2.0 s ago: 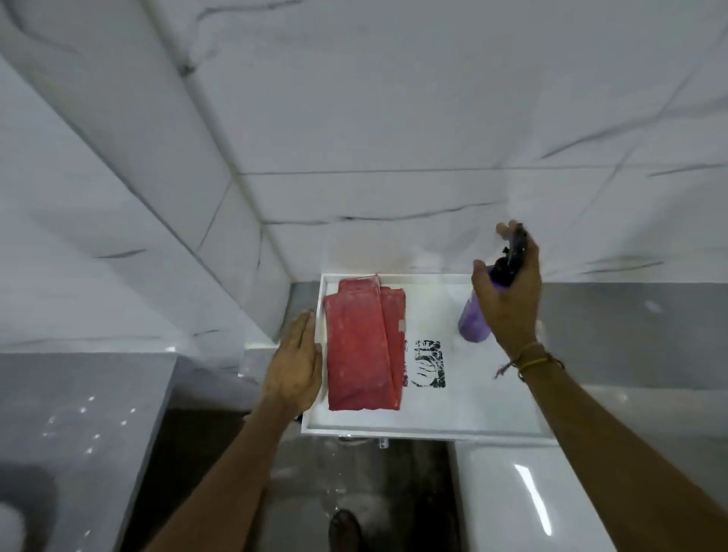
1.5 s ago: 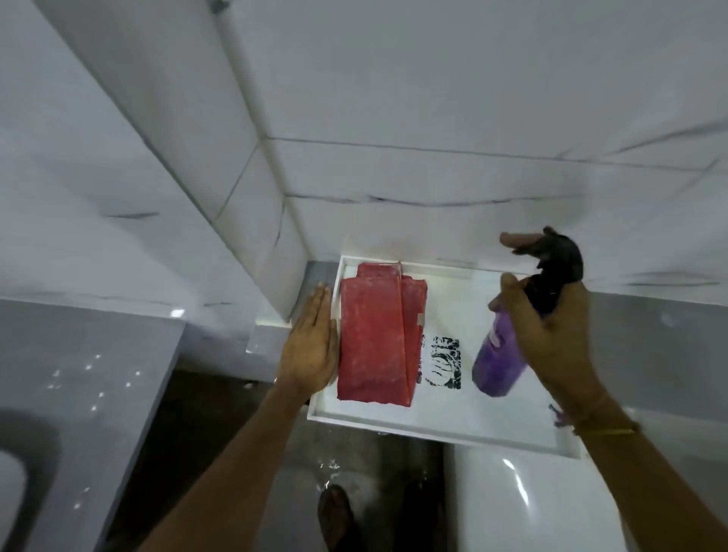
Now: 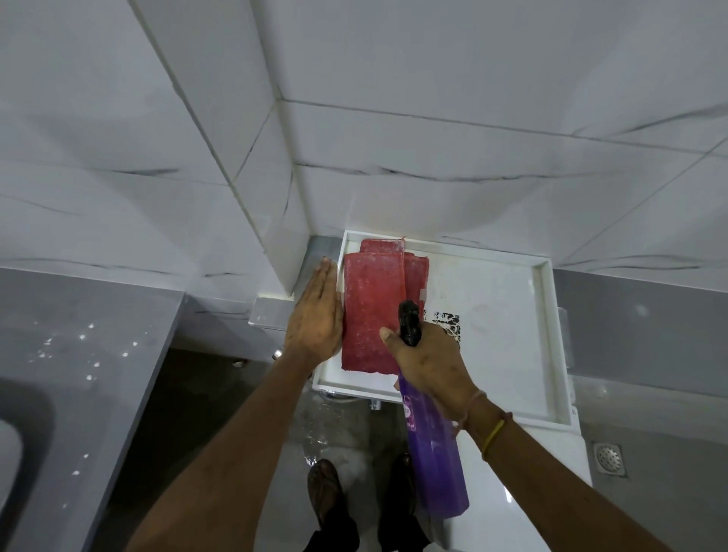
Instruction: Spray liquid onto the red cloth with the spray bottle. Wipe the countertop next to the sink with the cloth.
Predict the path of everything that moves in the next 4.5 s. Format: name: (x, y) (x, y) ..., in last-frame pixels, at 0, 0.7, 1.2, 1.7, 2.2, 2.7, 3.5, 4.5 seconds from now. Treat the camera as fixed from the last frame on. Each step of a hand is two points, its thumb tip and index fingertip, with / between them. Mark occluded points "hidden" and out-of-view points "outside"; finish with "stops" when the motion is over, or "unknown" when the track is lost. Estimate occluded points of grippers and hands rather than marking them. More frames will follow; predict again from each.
purple spray bottle: (428, 423) (446, 376) (522, 308) (521, 312) (537, 306) (537, 306) hidden hidden
red folded cloth: (381, 305) (381, 305) (388, 306) (387, 305) (388, 304) (385, 318) (147, 487) (104, 326)
left hand: (343, 295)/(331, 263) (345, 304)/(341, 281) (373, 302)/(352, 286) (378, 311)/(343, 288) (380, 311)/(351, 298) (399, 299)/(383, 286) (96, 504)/(104, 489) outside
right hand: (382, 324)/(395, 347) (423, 279)/(425, 288) (534, 240)/(539, 230) (536, 266)/(554, 247) (546, 336)/(575, 328) (442, 338)/(440, 332) (139, 458)/(119, 461) (45, 354)/(51, 310)

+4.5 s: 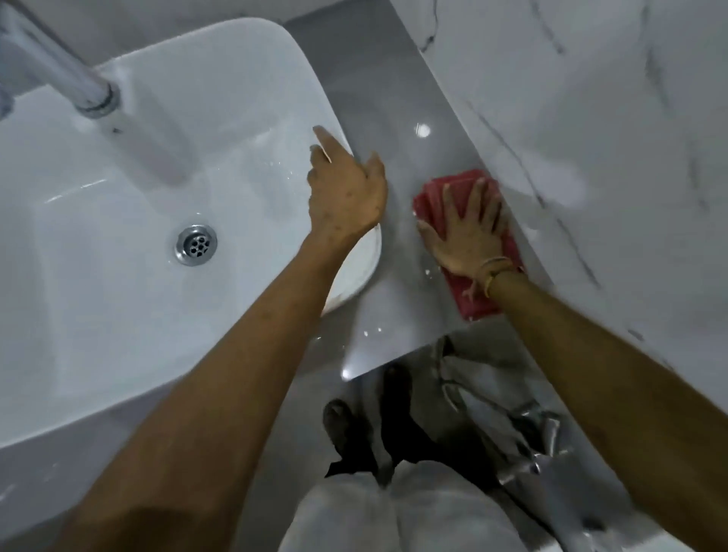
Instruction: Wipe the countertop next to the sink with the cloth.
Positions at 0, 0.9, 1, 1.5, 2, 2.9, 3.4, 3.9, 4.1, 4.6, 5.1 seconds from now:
red folded cloth: (469, 241) (472, 212) (446, 183) (479, 255) (437, 289) (461, 226) (459, 242) (378, 331) (353, 347) (361, 354) (157, 448)
left hand: (372, 148)/(316, 125) (354, 141)/(316, 118) (352, 141)/(316, 117) (352, 141)/(316, 117) (351, 141)/(315, 120) (355, 142)/(320, 121) (350, 142)/(316, 118) (344, 179)/(319, 152) (331, 356)/(345, 320) (423, 329)/(366, 300) (201, 418)/(169, 393)
right hand: (423, 222)/(453, 187) (429, 199)/(446, 170) (404, 171)/(419, 143) (436, 254)/(441, 217) (382, 302)/(378, 261) (412, 204)/(419, 175) (407, 233)/(411, 200) (335, 350)/(363, 299) (382, 305)/(416, 262) (314, 245)/(314, 204) (259, 285)/(278, 247)

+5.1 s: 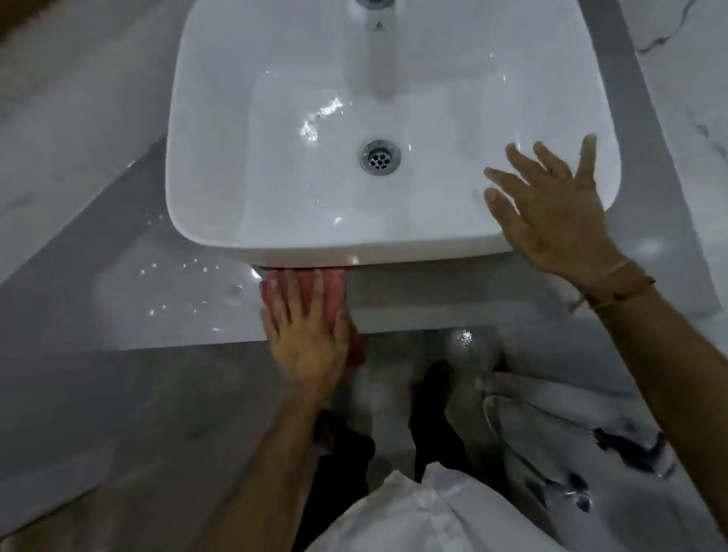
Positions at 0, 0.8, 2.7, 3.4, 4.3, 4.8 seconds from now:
red folded cloth: (309, 316) (90, 330) (179, 303) (199, 302) (187, 324) (187, 284)
left hand: (337, 311)/(311, 280) (105, 314)/(78, 294) (206, 276)/(193, 243) (233, 272)/(218, 241) (213, 325)/(201, 293) (219, 247)/(191, 219)
right hand: (491, 191)/(492, 171) (172, 244)/(152, 191) (166, 239)/(147, 186) stops

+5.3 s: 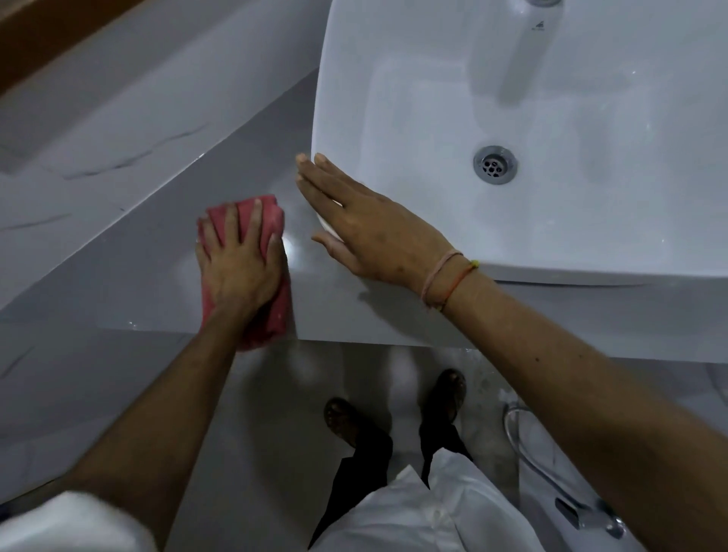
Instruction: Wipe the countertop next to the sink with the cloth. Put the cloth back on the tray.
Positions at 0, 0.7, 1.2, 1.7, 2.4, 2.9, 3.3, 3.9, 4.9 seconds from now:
red folded cloth: (245, 271) (194, 304) (216, 297) (250, 238) (259, 249) (284, 283) (284, 283) (327, 347) outside
left hand: (278, 237)/(253, 206) (210, 277)/(188, 253) (248, 265)/(230, 230) (283, 203)/(264, 169) (291, 213)/(263, 180) (272, 288)/(239, 274) (286, 277)/(260, 273) (317, 329)/(334, 332) outside
right hand: (315, 229)/(304, 167) (315, 228)/(302, 169) (315, 228)/(304, 169) (316, 228)/(305, 167) (315, 231)/(302, 170) (296, 318)/(319, 284) (285, 272)/(315, 272) (339, 314)/(333, 306) outside

